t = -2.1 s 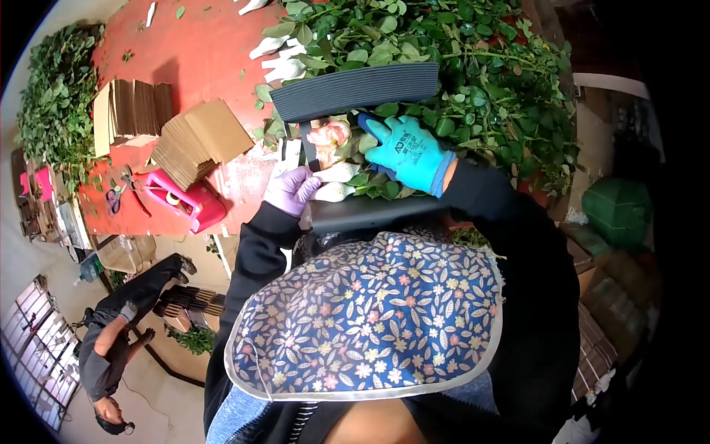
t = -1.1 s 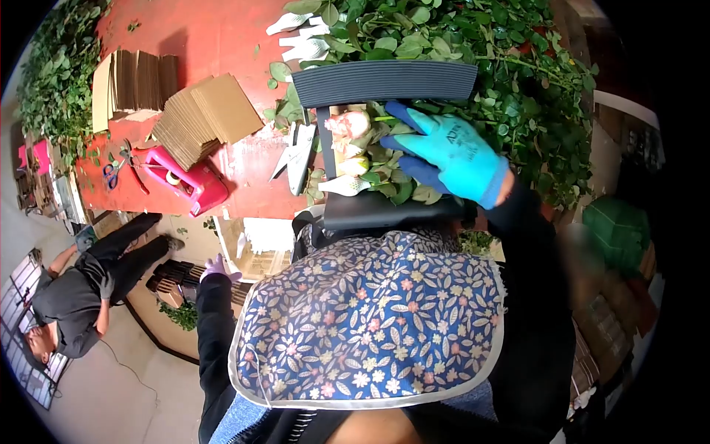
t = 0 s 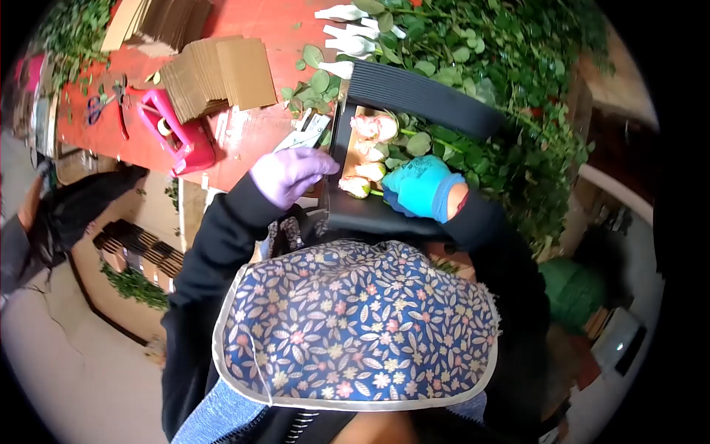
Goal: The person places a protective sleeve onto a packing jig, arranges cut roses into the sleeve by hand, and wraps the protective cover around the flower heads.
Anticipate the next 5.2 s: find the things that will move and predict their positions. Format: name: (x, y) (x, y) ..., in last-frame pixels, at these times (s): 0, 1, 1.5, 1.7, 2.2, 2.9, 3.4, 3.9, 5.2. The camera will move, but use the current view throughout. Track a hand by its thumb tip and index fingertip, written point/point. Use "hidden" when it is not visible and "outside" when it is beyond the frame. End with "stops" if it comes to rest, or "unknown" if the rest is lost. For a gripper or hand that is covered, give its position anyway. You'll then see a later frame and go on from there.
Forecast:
left hand: (307, 175)/(326, 165) (339, 174)/(348, 149) (340, 175)/(350, 145) (344, 172)/(354, 135) (343, 167)/(355, 135) (334, 193)/(360, 188) (350, 190)/(366, 164) (364, 176)/(369, 159) (362, 171)/(375, 154)
right hand: (394, 197)/(401, 196) (397, 197)/(403, 194) (393, 196)/(405, 183) (392, 193)/(399, 176) (394, 189)/(401, 177) (392, 175)/(402, 171) (380, 181)/(385, 172) (392, 166)/(393, 160) (399, 148)/(400, 143)

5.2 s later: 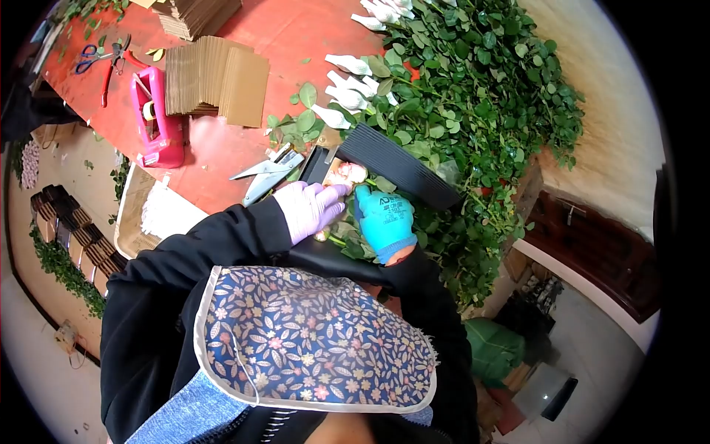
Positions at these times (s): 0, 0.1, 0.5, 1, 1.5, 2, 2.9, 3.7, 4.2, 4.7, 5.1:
black corrugated wrapping sheet: (327, 259) (327, 259) (327, 259) (327, 259) (327, 259) (328, 259) (373, 198) (351, 201) (372, 202) (383, 201) (394, 207)
brown cardboard separator: (244, 88) (244, 88) (244, 88) (244, 88) (244, 88) (244, 88) (244, 88) (230, 79) (349, 194) (354, 191) (353, 185)
pale pink open rose: (352, 174) (351, 173) (342, 172) (343, 171) (362, 162) (362, 162) hidden hidden hidden hidden hidden
left hand: (326, 216)/(341, 204) (324, 216)/(341, 203) (323, 216)/(339, 203) (321, 219)/(337, 204) (321, 217)/(344, 195) (310, 199)/(333, 176) (345, 216)/(354, 196) (229, 85)/(226, 75) (341, 191)/(332, 189) (338, 197)/(345, 173) (340, 208)/(355, 172)
right hand: (362, 203)/(363, 198) (361, 202)/(364, 197) (365, 203)/(366, 178) (366, 205)/(364, 174) (372, 215)/(379, 184) (392, 280)/(380, 258) (415, 211)/(416, 191) (350, 206)/(355, 177) (360, 218)/(372, 185) (346, 216)/(363, 175) (357, 227)/(374, 194)

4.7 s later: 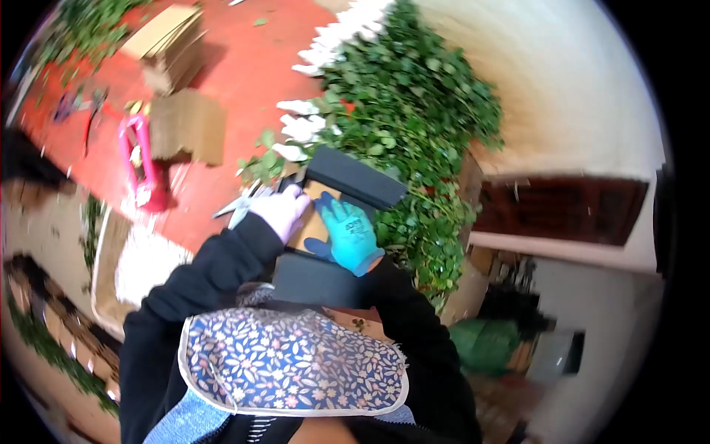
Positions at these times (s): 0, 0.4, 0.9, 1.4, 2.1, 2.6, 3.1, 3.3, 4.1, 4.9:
black corrugated wrapping sheet: (344, 222) (354, 225) (363, 229) stops
brown cardboard separator: (316, 216) (316, 211) (306, 224) (315, 233) (322, 229) (323, 229) (323, 228) (323, 229) (333, 214) (333, 214)
pair of leafy long-stemmed roses: hidden (377, 151) (377, 151) (365, 143) (399, 133) (348, 153) (347, 151) (409, 103) (354, 257) (334, 265)
white mesh bud cap: hidden hidden hidden hidden hidden hidden (288, 121) (359, 22) (292, 235) hidden
white mesh bud cap: hidden hidden hidden hidden hidden hidden (284, 132) (355, 36) (271, 252) hidden
left hand: (300, 225)/(304, 202) (305, 235)/(314, 199) (299, 241)/(315, 200) (304, 251)/(315, 217) (310, 243)/(319, 220) (296, 229)/(319, 219) (300, 232)/(316, 220) (299, 234)/(316, 216) (295, 218)/(316, 213) (302, 273)/(331, 241)
right hand: (311, 241)/(322, 201) (321, 249)/(333, 217) (406, 186)/(405, 169) (409, 175)/(406, 167) (451, 174)/(451, 162) (382, 175)/(383, 165) (389, 172)/(388, 166) (449, 159)/(449, 146) (408, 275)/(400, 276) (386, 274)/(376, 270)

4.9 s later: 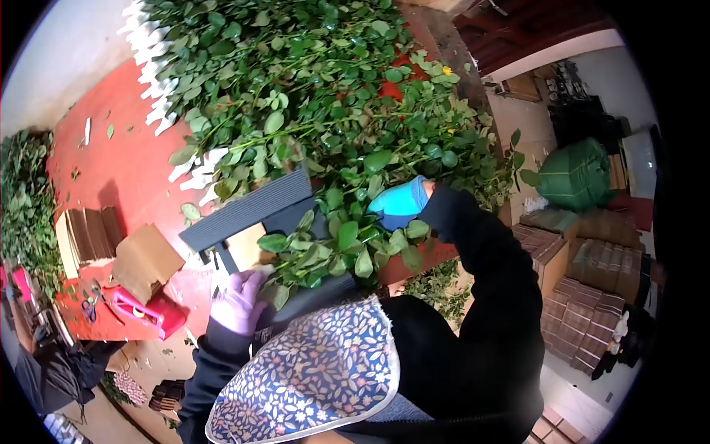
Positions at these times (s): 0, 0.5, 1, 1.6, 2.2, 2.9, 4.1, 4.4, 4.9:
pair of leafy long-stemmed roses: (327, 246) (324, 263) stops
leafy long-stemmed rose: (272, 135) (272, 135) (254, 78) (289, 234) (307, 234) (315, 240) (315, 240) (315, 240) hidden
leafy long-stemmed rose: hidden hidden hidden hidden hidden (262, 85) (146, 73) hidden (287, 216)
white mesh bud cap: hidden hidden hidden hidden hidden (157, 122) (23, 152) (89, 198) (224, 261)
white mesh bud cap: (213, 158) (213, 158) (157, 84) (234, 270) (250, 263) (248, 275) stops
left hand: (261, 308)/(259, 272) (261, 315)/(262, 283) (266, 310)/(260, 279) (264, 298)/(259, 269) (262, 309)/(263, 275) (267, 315)/(267, 285) (268, 315)/(266, 288) (271, 316)/(268, 285) (264, 297)/(264, 268)
right hand: (384, 218)/(374, 219) (354, 136)/(350, 131) (321, 96)/(308, 81) (347, 210)/(327, 204) (359, 220)/(351, 212) (307, 101)/(305, 94) (251, 49)/(221, 33) unknown

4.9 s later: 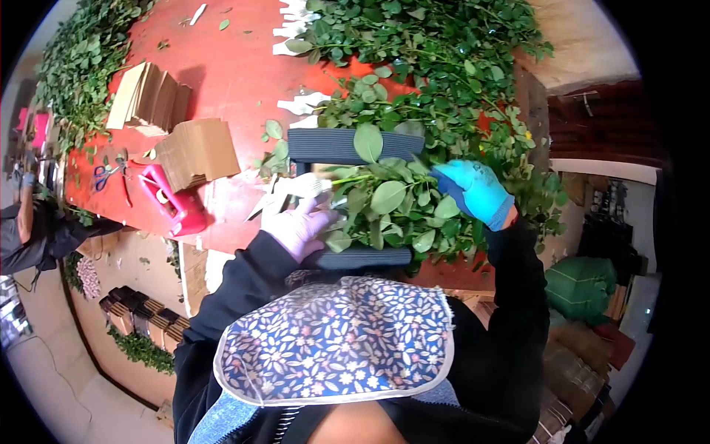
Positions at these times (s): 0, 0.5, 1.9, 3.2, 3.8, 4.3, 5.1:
leafy long-stemmed rose: (372, 105) hidden (400, 157) (376, 187) (381, 185) (375, 187) (366, 190)
white mesh bud cap: (314, 100) (314, 100) (294, 173) (331, 178) (331, 178) (274, 190) hidden
white mesh bud cap: (305, 185) (328, 184) (328, 184) (328, 184) (328, 184) (328, 184) (258, 173)
left hand: (317, 243)/(336, 214) (316, 244)/(336, 196) (316, 250)/(333, 206) (326, 241)/(345, 198) (305, 203)/(299, 189) (266, 194)/(262, 196) (235, 173)/(241, 174)
right hand: (444, 182)/(434, 171) (438, 193)/(431, 185) (462, 157)/(446, 136) (357, 187)/(360, 179) (367, 182)/(362, 173) (368, 183)/(363, 172) (363, 182)/(355, 169)

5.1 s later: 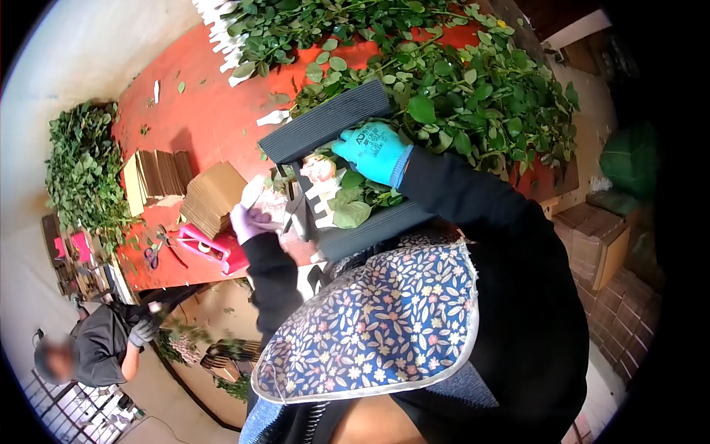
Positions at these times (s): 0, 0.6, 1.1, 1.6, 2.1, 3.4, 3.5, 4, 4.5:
leafy long-stemmed rose: (357, 161) (355, 159) (340, 157) stops
white mesh bud cap: (325, 205) (325, 205) (325, 205) (271, 240) hidden hidden hidden hidden hidden
white mesh bud cap: (326, 222) (326, 222) (326, 222) (326, 222) (326, 222) (275, 282) (287, 300) hidden hidden
left hand: (243, 200)/(250, 199) (299, 197)/(300, 200) (294, 208)/(290, 204) (276, 258)/(268, 256) (310, 261)/(306, 255) (276, 287)/(272, 285) (279, 308)/(273, 307) (328, 238)/(335, 224) (329, 240)/(335, 226)
right hand: (350, 155)/(339, 148) (359, 165)/(356, 161) (356, 177)/(354, 168) (373, 180)/(365, 177) (360, 186)/(352, 178) (364, 208)/(364, 204) (366, 207)/(365, 204) (364, 208)/(365, 202) (353, 195)/(351, 189)

